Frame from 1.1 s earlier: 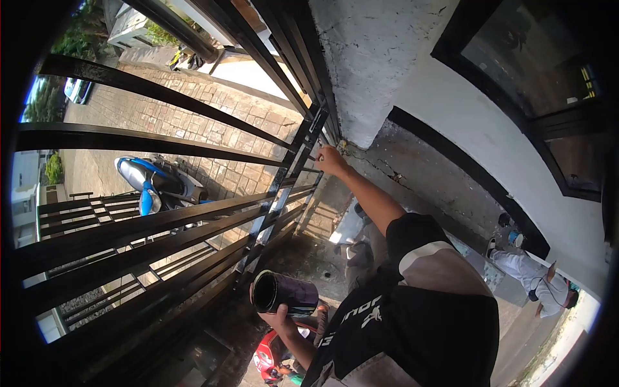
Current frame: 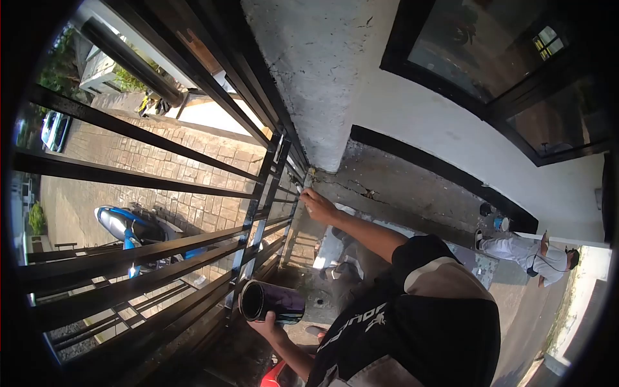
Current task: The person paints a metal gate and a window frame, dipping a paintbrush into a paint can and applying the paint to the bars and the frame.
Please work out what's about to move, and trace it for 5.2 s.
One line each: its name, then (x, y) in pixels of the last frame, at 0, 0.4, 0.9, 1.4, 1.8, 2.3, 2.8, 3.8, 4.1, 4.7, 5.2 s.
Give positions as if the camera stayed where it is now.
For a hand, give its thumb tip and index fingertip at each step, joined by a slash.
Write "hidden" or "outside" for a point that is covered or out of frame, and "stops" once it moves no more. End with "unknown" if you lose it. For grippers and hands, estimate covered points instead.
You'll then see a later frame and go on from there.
purple paint can: (273, 303) (278, 317) (279, 319) (287, 317) (285, 314) (284, 314) (284, 313) (292, 318) (294, 322) (293, 329) (296, 333)
small paintbrush: (302, 193) (269, 170) (274, 175) (274, 179) (270, 168) (270, 166) (272, 172) (271, 194) (266, 197) (266, 199) (251, 221)
left hand: (269, 313)/(247, 296) (280, 324)/(252, 313) (282, 327)/(254, 316) (291, 324)/(262, 314) (289, 323)/(260, 312) (288, 322)/(259, 313) (290, 321)/(260, 311) (301, 324)/(267, 316) (304, 328)/(269, 323) (302, 334)/(269, 329) (305, 337)/(275, 335)
right hand: (309, 207)/(299, 199) (278, 185)/(268, 179) (283, 187)/(274, 184) (279, 182)/(274, 182) (272, 171)/(269, 170) (273, 168)/(270, 166) (276, 173)/(271, 173) (274, 198)/(272, 197) (270, 202)/(267, 200) (271, 203)/(267, 203) (261, 229)/(254, 228)

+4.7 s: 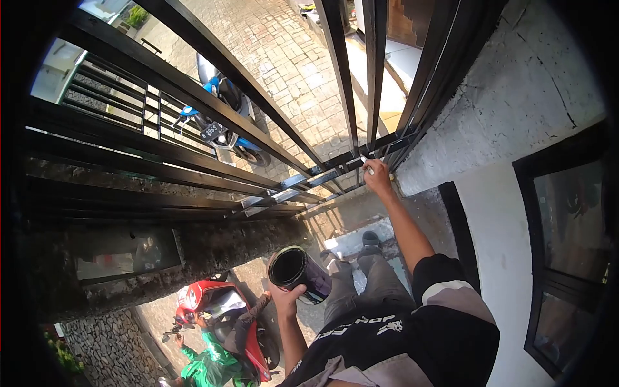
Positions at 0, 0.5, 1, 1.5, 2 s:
small paintbrush: (367, 164) (340, 167) (344, 161) (340, 162) (341, 167)
left hand: (305, 285)/(277, 255) (303, 290)/(274, 264) (302, 288)/(273, 263) (298, 292)/(270, 267) (298, 293)/(269, 268)
right hand: (367, 170)/(365, 167) (341, 179)/(336, 174) (342, 165)/(341, 160) (338, 164)/(338, 162) (340, 171)/(339, 168)

